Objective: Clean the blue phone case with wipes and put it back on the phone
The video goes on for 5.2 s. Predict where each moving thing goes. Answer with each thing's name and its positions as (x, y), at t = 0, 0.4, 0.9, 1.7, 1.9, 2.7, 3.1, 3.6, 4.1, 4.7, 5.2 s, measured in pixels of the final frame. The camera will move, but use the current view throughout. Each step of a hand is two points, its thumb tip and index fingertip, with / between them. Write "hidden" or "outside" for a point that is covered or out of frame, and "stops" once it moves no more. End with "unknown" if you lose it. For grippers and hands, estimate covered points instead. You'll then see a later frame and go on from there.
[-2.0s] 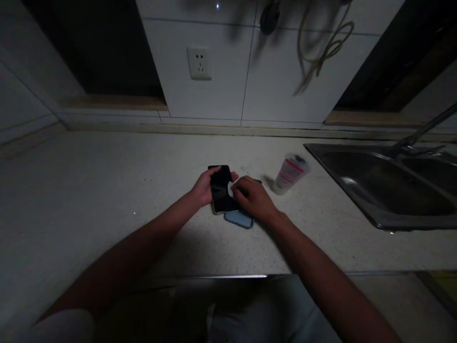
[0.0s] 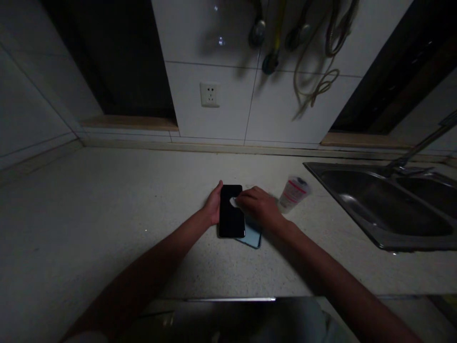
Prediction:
white smartphone with black screen: (231, 212) (228, 214) (232, 210) (233, 207) (232, 211) (234, 214) (236, 212) (235, 208) (238, 209) stops
blue phone case: (252, 230) (252, 230) (252, 230) (252, 230) (252, 230) (255, 222) (253, 215) (247, 219) (251, 206) (253, 207) (249, 202)
white wipe: (233, 202) (238, 202) (244, 203) (225, 232) (246, 214) hidden hidden (286, 223) stops
left hand: (223, 182)/(240, 191) (223, 182)/(237, 189) (221, 182)/(241, 190) (221, 182)/(241, 189) (222, 183)/(244, 193) (229, 183)/(245, 198) (237, 196)/(241, 196) (242, 192)/(239, 187) (243, 192)/(238, 182) (236, 190)/(231, 184) (230, 189)/(230, 192)
right hand: (240, 205)/(233, 205) (221, 202)/(218, 202) (252, 206)/(244, 206) (232, 231)/(225, 231) (256, 216)/(247, 216) (259, 218)/(263, 215) (254, 209)/(253, 201) (248, 208)/(247, 200) (245, 208)/(243, 199) (245, 209)/(244, 203) (246, 208)/(244, 209)

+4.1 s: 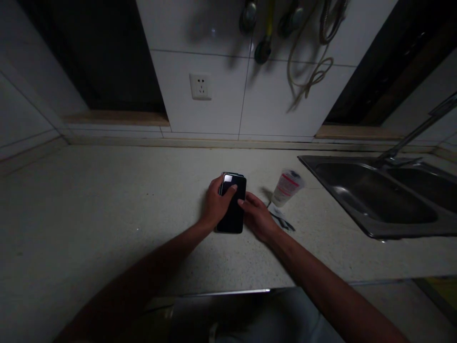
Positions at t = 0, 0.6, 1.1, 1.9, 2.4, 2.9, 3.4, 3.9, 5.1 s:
white smartphone with black screen: (231, 204) (234, 205) (232, 203) (231, 201) (231, 200) (231, 200) (233, 194) (231, 201) (230, 205)
left hand: (236, 187)/(231, 177) (229, 185)/(225, 179) (224, 184)/(224, 187) (233, 187)/(227, 185) (232, 182)/(227, 181) (222, 178)/(219, 181) (236, 185)/(234, 188) (233, 193)/(226, 196) (214, 188)/(209, 195)
right hand: (238, 203)/(236, 194) (238, 204)/(238, 198) (239, 203)/(238, 204) (240, 207)/(236, 207) (236, 209)/(237, 211) (233, 223)/(235, 208) (233, 215)/(237, 206) (232, 216)/(233, 199) (259, 208)/(259, 214)

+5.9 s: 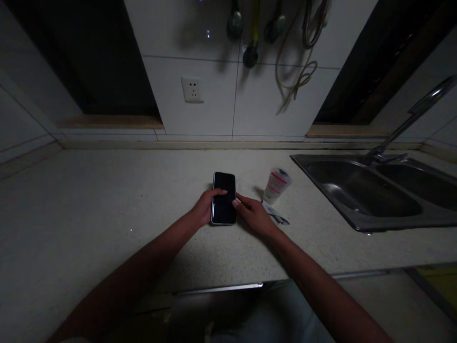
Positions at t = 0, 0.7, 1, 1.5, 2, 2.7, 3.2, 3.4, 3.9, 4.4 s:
white smartphone with black screen: (224, 198) (222, 202) (223, 205) (224, 205) (224, 204) (222, 197) (222, 197) (222, 197) (223, 194) (223, 185)
blue phone case: (224, 223) (221, 227) (222, 232) (223, 231) (224, 230) (229, 220) (226, 221) (226, 221) (228, 219) (230, 183)
left hand: (227, 192)/(226, 190) (219, 184)/(229, 191) (221, 182)/(234, 194) (218, 181)/(237, 190) (217, 181)/(236, 189) (214, 175)/(223, 187) (220, 179)/(220, 187) (220, 177)/(220, 188) (216, 175)/(217, 182) (233, 188)/(220, 177)

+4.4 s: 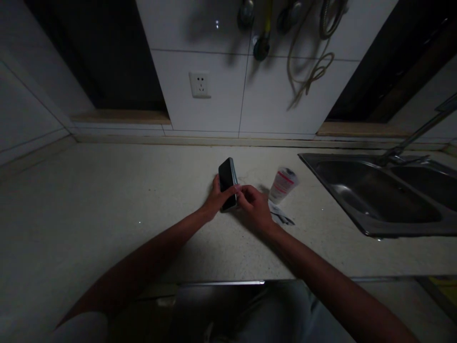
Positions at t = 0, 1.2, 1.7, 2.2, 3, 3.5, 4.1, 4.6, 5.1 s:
white smartphone with black screen: (228, 183) (227, 181) (230, 183) (232, 191) (214, 202) (206, 191) (192, 209) stops
blue phone case: (235, 181) (236, 183) (240, 185) (249, 184) (245, 192) (243, 196) (237, 208) (234, 214) (234, 214)
left hand: (238, 186)/(226, 174) (239, 193)/(224, 175) (243, 199)/(223, 177) (234, 207)/(239, 199) (224, 193)/(225, 194) (201, 198)/(202, 193) (211, 204)/(208, 192) (210, 207)/(210, 192) (210, 208)/(209, 191)
right hand: (237, 193)/(235, 193) (235, 202)/(230, 190) (234, 206)/(231, 196) (256, 208)/(251, 191) (260, 200)/(258, 188) (256, 203)/(253, 192) (250, 216)/(247, 205) (251, 223)/(245, 215) (247, 225)/(242, 215)

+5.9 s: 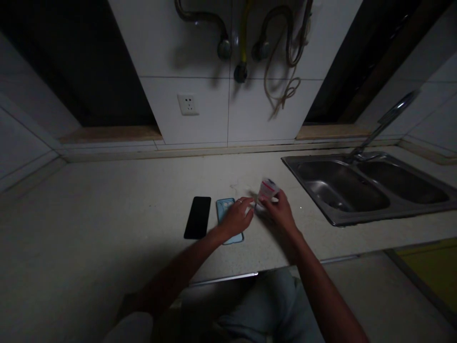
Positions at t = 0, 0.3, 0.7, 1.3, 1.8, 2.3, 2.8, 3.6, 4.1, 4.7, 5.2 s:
white and pink tube: (266, 193) (261, 193) (261, 202) (262, 204) (266, 205) (262, 210) (262, 208) (260, 208) (262, 212) (278, 206) (294, 204)
left hand: (252, 211)/(256, 201) (248, 207)/(238, 191) (254, 211)/(251, 202) (258, 217)/(257, 205) (261, 220)/(259, 205) (254, 226)/(257, 211) (250, 224)/(253, 208) (258, 232)/(258, 218) (261, 243)/(265, 218) (257, 219)/(255, 204) (262, 220)/(264, 211)
right hand: (261, 198)/(268, 189) (262, 194)/(262, 193) (264, 200)/(260, 203) (267, 197)/(264, 202) (269, 198)/(267, 203) (258, 206)/(262, 212) (262, 202)/(263, 208) (261, 202)/(260, 211) (266, 203)/(264, 212) (290, 196)/(285, 196) (303, 195)/(299, 195)

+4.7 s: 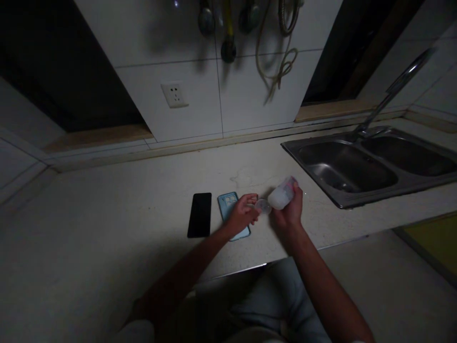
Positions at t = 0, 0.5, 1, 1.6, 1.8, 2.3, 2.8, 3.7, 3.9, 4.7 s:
white and pink tube: (282, 195) (298, 191) (295, 192) (294, 192) (294, 192) (286, 196) (277, 197) (287, 201) stops
white wipe: hidden (271, 205) (262, 210) (252, 205) (249, 206) (249, 211) (252, 216) (245, 217) (245, 219) (245, 221)
left hand: (261, 211)/(257, 196) (267, 210)/(267, 201) (265, 206)/(258, 207) (259, 202)/(250, 201) (250, 191)/(245, 196) (249, 200)/(255, 199) (250, 203)/(259, 202) (250, 200)/(255, 203) (253, 201)/(260, 206) (256, 197)/(264, 208)
right hand: (294, 183)/(289, 184) (307, 181)/(304, 181) (305, 183)/(302, 182) (304, 183)/(301, 183) (305, 183)/(302, 182) (284, 192)/(286, 192) (270, 196)/(273, 197) (300, 194)/(299, 192) (297, 194)/(294, 193) (276, 198)/(278, 199)

